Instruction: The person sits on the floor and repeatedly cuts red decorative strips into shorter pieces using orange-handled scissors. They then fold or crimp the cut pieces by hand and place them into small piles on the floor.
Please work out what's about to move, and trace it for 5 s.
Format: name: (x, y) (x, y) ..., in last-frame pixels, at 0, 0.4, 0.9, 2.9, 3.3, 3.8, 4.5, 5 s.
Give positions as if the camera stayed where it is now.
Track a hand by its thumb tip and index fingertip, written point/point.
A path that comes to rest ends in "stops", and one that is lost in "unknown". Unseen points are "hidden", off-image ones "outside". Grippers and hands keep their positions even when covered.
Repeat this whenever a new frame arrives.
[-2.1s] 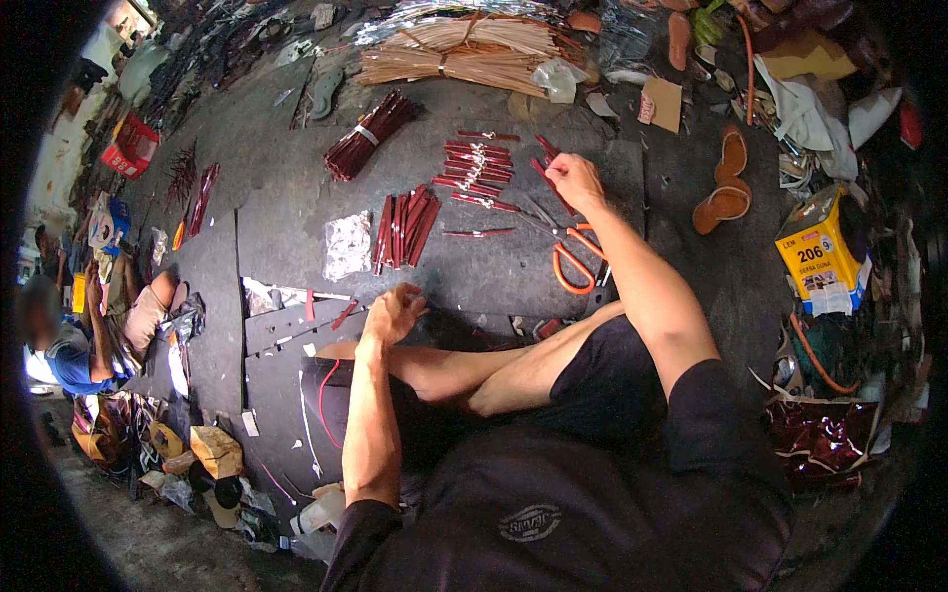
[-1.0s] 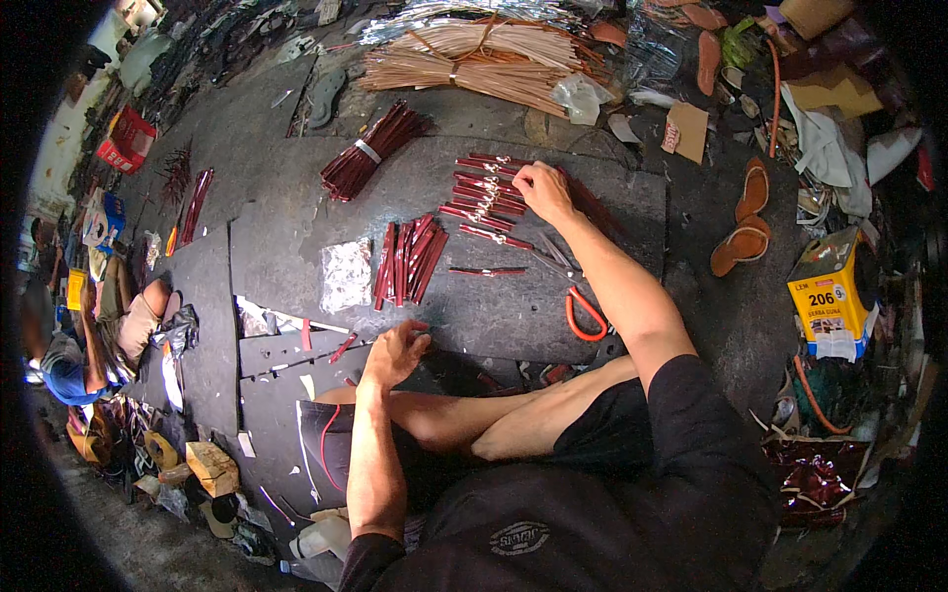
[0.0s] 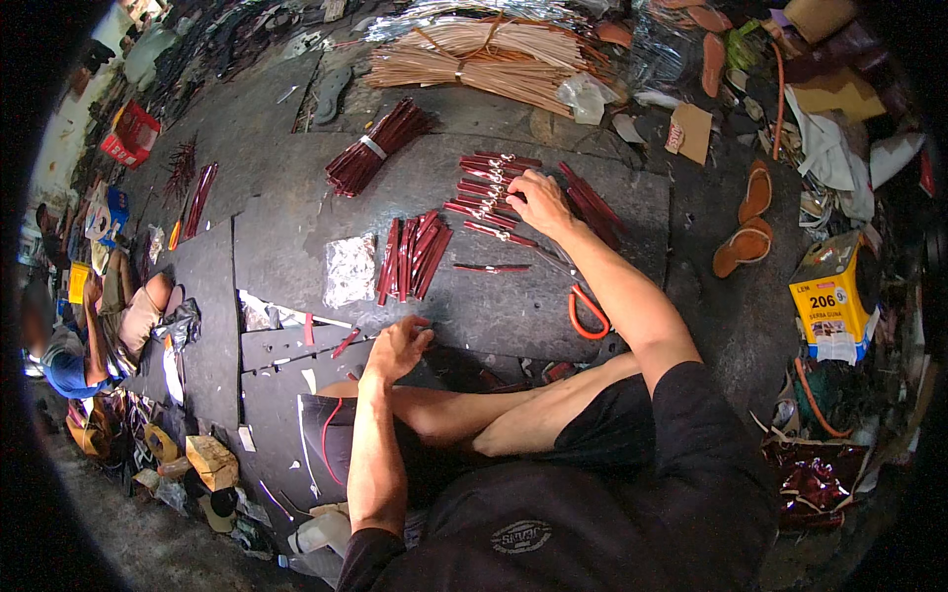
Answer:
glossy red strip piece: hidden hidden hidden hidden (583, 187) (636, 196) (644, 198) (644, 198)
right hand: (509, 202)/(514, 196) (502, 212)/(509, 206) (494, 240)/(508, 223) (579, 241)/(587, 228) (583, 229)/(590, 223) (632, 219)/(637, 215) (616, 217)/(621, 215) (614, 221)/(620, 214)

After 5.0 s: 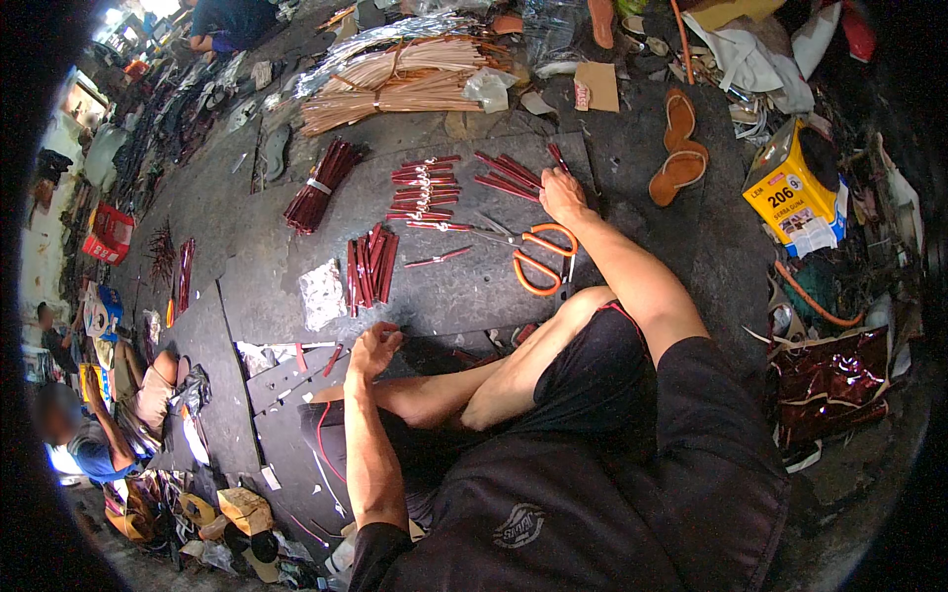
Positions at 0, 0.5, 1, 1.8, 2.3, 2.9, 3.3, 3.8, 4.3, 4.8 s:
glossy red strip piece: (521, 169) (544, 148) (557, 149) (558, 157) hidden hidden hidden hidden hidden hidden
glossy red strip piece: hidden (524, 172) (524, 172) (501, 165) (538, 144) (543, 154) (543, 154) (543, 154) hidden hidden
glossy red strip piece: hidden hidden hidden hidden (507, 175) (505, 174) (506, 171) (506, 173) (520, 172) (543, 171)
left hand: (398, 335)/(393, 328) (400, 333)/(395, 326) (399, 335)/(393, 327) (398, 336)/(392, 330) (398, 335)/(392, 329) (399, 335)/(394, 329) (398, 335)/(394, 329) (399, 334)/(395, 328) (401, 335)/(395, 327) (401, 314)/(393, 305)
right hand: (545, 188)/(549, 180) (556, 173)/(560, 169) (555, 177)/(560, 172) (520, 182)/(526, 177) (552, 165)/(558, 162) (522, 189)/(526, 181) (524, 187)/(529, 179) (526, 183)/(533, 178) (526, 151)/(533, 147) (556, 245)/(553, 232)

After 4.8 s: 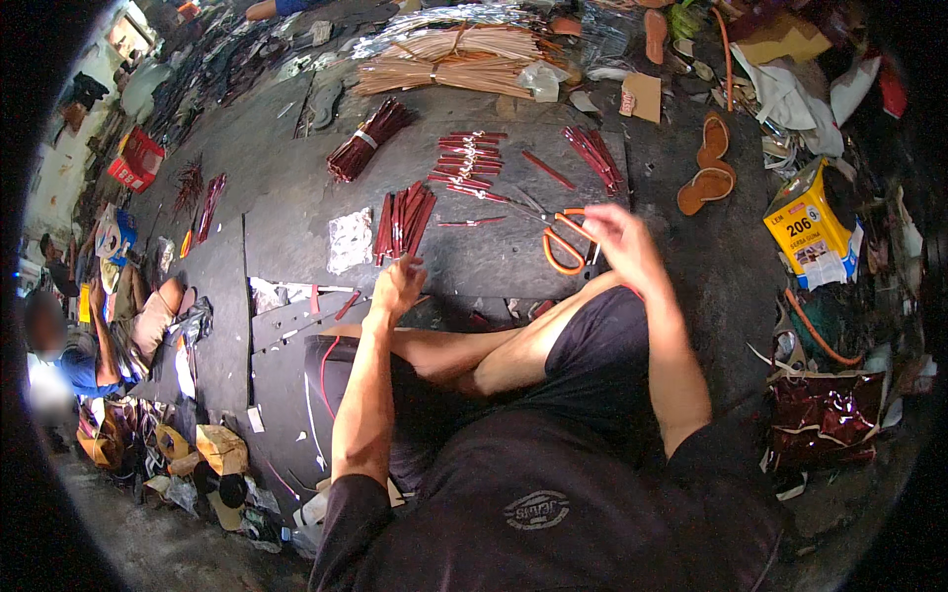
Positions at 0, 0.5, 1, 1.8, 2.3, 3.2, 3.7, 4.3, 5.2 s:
left hand: (424, 272)/(417, 263) (465, 270)/(462, 269) (471, 271)/(468, 268) (475, 315)/(469, 304) (501, 333)/(479, 329) (489, 336)/(477, 329) (476, 314)/(461, 305) (400, 319)/(397, 309) (329, 337)/(338, 331)
right hand: (588, 223)/(586, 212) (560, 265)/(566, 253) (559, 262)/(567, 251) (561, 243)/(570, 237) (586, 246)/(595, 231) (569, 267)/(578, 239) (574, 209)/(572, 194) (536, 227)/(543, 210) (529, 261)/(531, 236)

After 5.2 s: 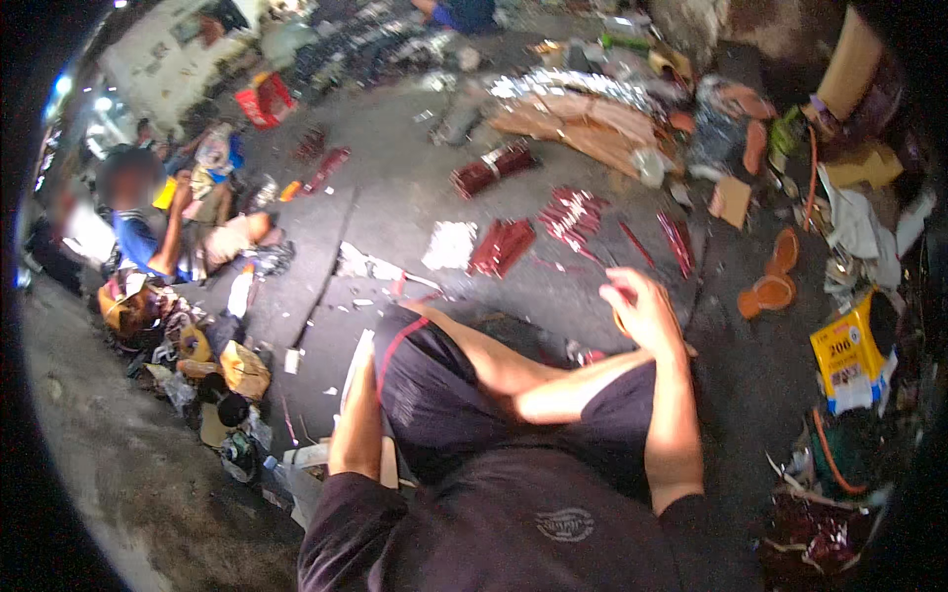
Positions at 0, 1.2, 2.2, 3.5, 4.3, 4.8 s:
red strip with metal ornament: (560, 266) (555, 267) (549, 248) stops
plain red strip: (637, 244) (637, 244) (637, 244) (549, 281) stops
left hand: (405, 312)/(413, 311) (534, 268)/(535, 262) (509, 247)/(505, 237) (522, 270)/(519, 268) (522, 277)/(522, 271) (504, 275)/(505, 272)
right hand: (606, 295)/(612, 277) (581, 279)/(583, 274) (640, 216)/(645, 211) (577, 281)/(583, 278) stops

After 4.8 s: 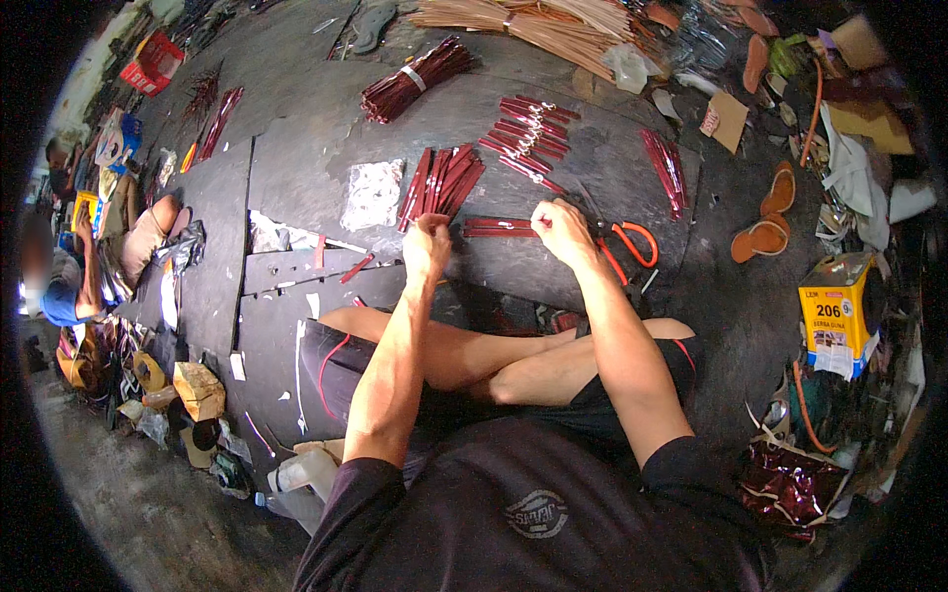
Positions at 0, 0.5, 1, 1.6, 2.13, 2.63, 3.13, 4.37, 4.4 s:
left hand: (443, 225)/(444, 220) (498, 269)/(487, 229) (500, 273)/(489, 232) (495, 268)/(482, 226) (494, 271)/(482, 226) (495, 272)/(482, 225) stops
right hand: (537, 225)/(538, 221) (537, 223)/(539, 220) (536, 223)/(536, 220) (537, 224)/(539, 222) (536, 224)/(539, 221) (533, 226)/(537, 221) (535, 225)/(537, 221) (545, 240)/(551, 234) (547, 242)/(553, 232)

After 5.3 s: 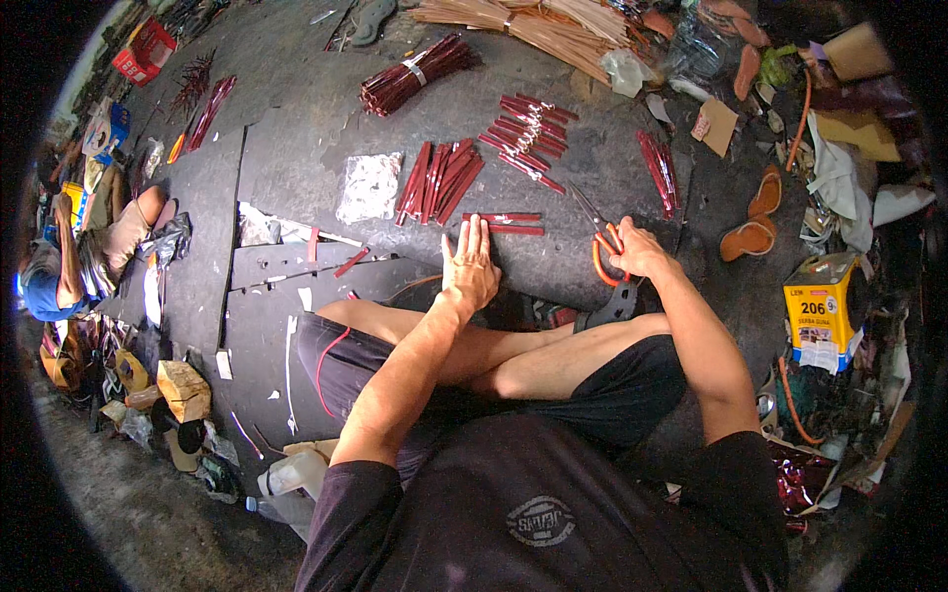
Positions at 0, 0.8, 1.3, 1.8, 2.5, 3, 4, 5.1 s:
orange-handled scissors: (604, 234) (609, 218) (538, 273) (532, 271) stops
right hand: (613, 261)/(624, 233) (612, 235)/(622, 238) (567, 242)/(520, 306) (562, 236)/(519, 307) (558, 239)/(519, 306) (557, 237)/(518, 305) (553, 235)/(520, 306) (554, 229)/(524, 304)

